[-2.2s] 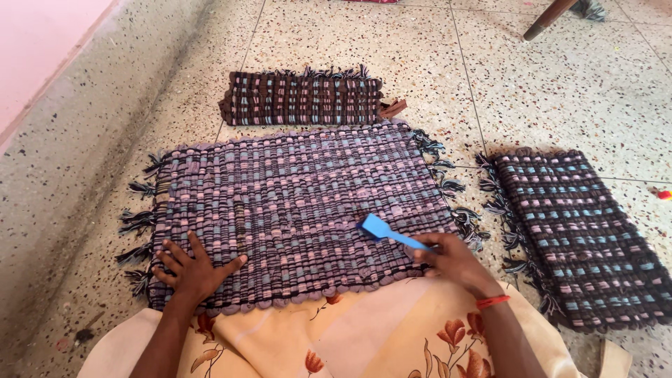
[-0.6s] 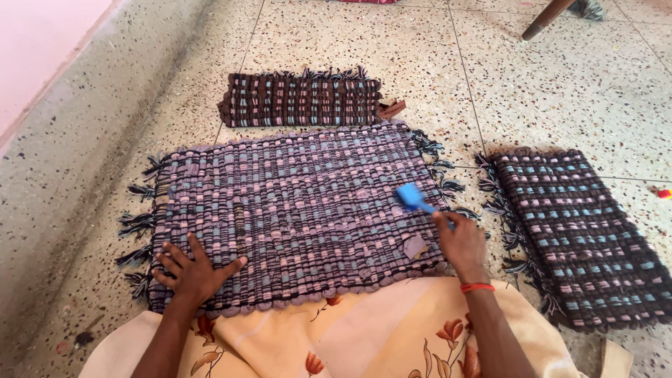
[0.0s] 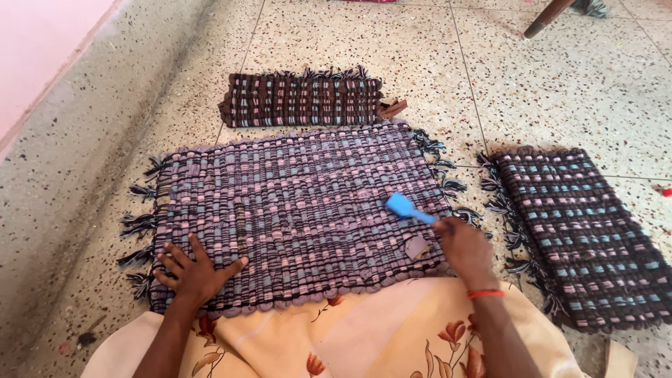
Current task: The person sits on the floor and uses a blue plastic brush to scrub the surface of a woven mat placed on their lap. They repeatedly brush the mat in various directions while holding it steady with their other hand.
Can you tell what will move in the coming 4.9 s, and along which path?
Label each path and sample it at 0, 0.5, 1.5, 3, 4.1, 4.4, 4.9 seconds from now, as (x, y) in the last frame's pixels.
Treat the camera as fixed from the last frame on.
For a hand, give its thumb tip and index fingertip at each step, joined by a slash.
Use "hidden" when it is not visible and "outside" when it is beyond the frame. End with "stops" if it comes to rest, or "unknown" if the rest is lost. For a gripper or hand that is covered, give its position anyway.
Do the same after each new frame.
blue plastic brush: (417, 215) (377, 225) (434, 196) (391, 241) (487, 233) (442, 237) (426, 223)
left hand: (243, 262)/(190, 237) (243, 256)/(199, 231) (226, 249)/(200, 230) stops
right hand: (438, 223)/(443, 226) (393, 238)/(397, 246) (434, 209)/(438, 212) (401, 239)/(405, 236) (501, 233)/(514, 233) (456, 233)/(465, 237) (442, 230)/(450, 231)

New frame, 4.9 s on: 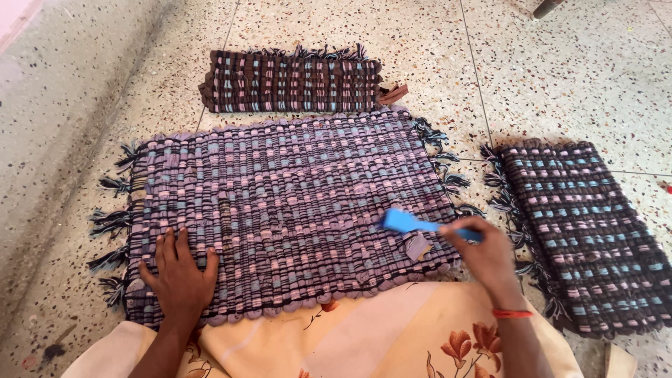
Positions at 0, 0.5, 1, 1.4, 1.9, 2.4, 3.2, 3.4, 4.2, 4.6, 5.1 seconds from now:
blue plastic brush: (427, 226) (445, 204) (400, 210) (377, 218) (401, 210) (456, 199) (380, 222) (432, 203) (445, 205) (458, 211) (415, 220)
left hand: (209, 251)/(181, 232) (209, 251)/(180, 231) (208, 251)/(179, 230) (209, 252)/(180, 230) (210, 252)/(180, 229) (225, 246)/(194, 228) (230, 253)/(196, 231) (230, 254)/(201, 234) (242, 267)/(196, 247) stops
right hand: (444, 235)/(452, 235) (456, 217)/(468, 215) (421, 224)/(424, 228) (393, 234)/(398, 243) (423, 229)/(417, 232) (466, 216)/(466, 217) (398, 238)/(402, 246) (443, 216)/(455, 216) (457, 222)/(462, 229) (470, 220)/(484, 222) (430, 228)/(442, 232)

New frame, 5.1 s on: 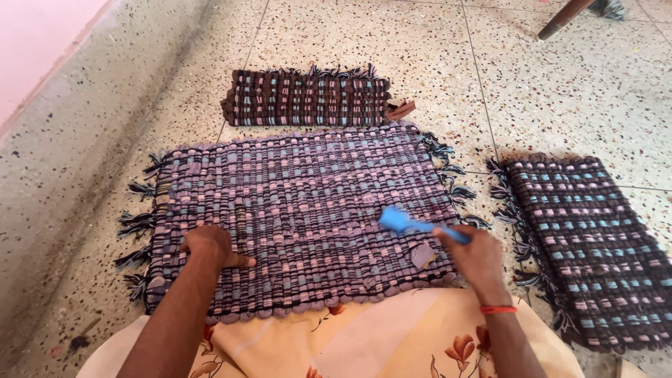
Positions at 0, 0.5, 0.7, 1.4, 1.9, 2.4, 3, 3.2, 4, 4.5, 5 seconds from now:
blue plastic brush: (421, 226) (367, 231) (402, 211) (418, 192) (403, 190) (374, 200) (354, 202) (416, 168) (372, 161) (433, 157) (413, 154)
left hand: (256, 268)/(213, 251) (254, 268)/(211, 249) (254, 268)/(211, 249) (253, 267)/(210, 244) (254, 267)/(210, 250) (254, 266)/(212, 247) (258, 266)/(214, 246) (257, 266)/(211, 248) (257, 263)/(212, 240) (256, 263)/(211, 234) (254, 261)/(211, 231)
right hand: (435, 233)/(447, 237) (390, 248)/(392, 251) (421, 225)/(426, 225) (428, 209)/(435, 215) (415, 205)/(419, 215) (389, 213)/(395, 221) (369, 220)/(372, 226) (420, 184)/(422, 190) (380, 179)/(379, 180) (430, 171)/(430, 176) (417, 167)/(420, 173)

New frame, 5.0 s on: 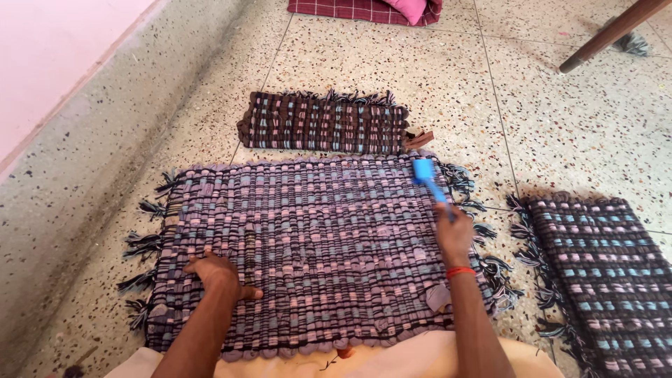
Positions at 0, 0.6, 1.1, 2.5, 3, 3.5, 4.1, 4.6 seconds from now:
blue plastic brush: (434, 189) (415, 197) (349, 200) (350, 272) (331, 320) (307, 316) (235, 335) (243, 331)
left hand: (264, 298)/(220, 262) (263, 301)/(217, 265) (265, 300)/(215, 266) (258, 303)/(211, 271) (277, 311)/(262, 301) (311, 325)/(314, 335) (227, 335)/(215, 331) (228, 327)/(221, 332)
right hand: (438, 203)/(440, 209) (424, 212)/(424, 218) (358, 225)/(352, 222) (372, 289)/(370, 309) (331, 340)/(324, 336) (350, 328)/(348, 322) (397, 331)/(403, 306) (400, 327)/(406, 308)

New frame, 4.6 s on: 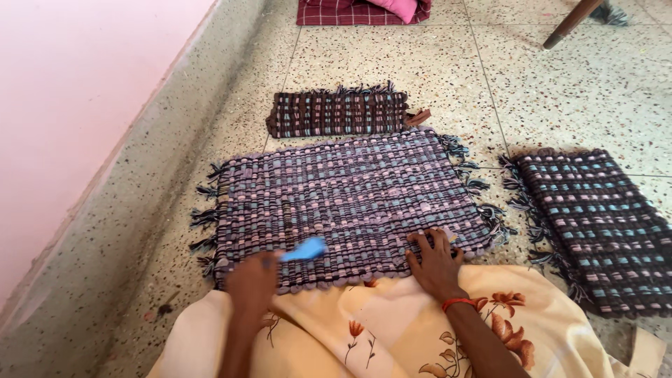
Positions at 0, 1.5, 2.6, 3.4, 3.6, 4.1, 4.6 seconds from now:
blue plastic brush: (286, 257) (230, 268) (201, 254) (181, 257) (248, 236) (260, 249) (252, 238)
left hand: (275, 252)/(269, 260) (221, 276)/(220, 283) (208, 262)/(200, 269) (187, 265)/(182, 276) (241, 245)/(238, 249) (252, 254)/(251, 258) (245, 244)/(243, 253)
right hand: (409, 253)/(413, 239) (407, 252)/(413, 239) (390, 227)/(409, 212) (392, 228)/(395, 206) stops

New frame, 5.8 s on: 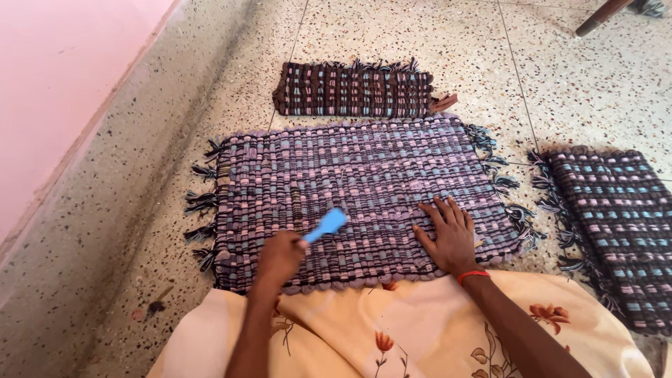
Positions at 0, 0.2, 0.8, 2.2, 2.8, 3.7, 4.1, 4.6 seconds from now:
blue plastic brush: (312, 236) (235, 244) (358, 250) (187, 244) (310, 234) (251, 239) (311, 242) (285, 224)
left hand: (300, 247)/(303, 249) (227, 252)/(221, 257) (349, 254)/(347, 259) (182, 254)/(175, 261) (294, 239)/(292, 246) (239, 241)/(232, 239) (296, 240)/(291, 238) (263, 226)/(258, 228)

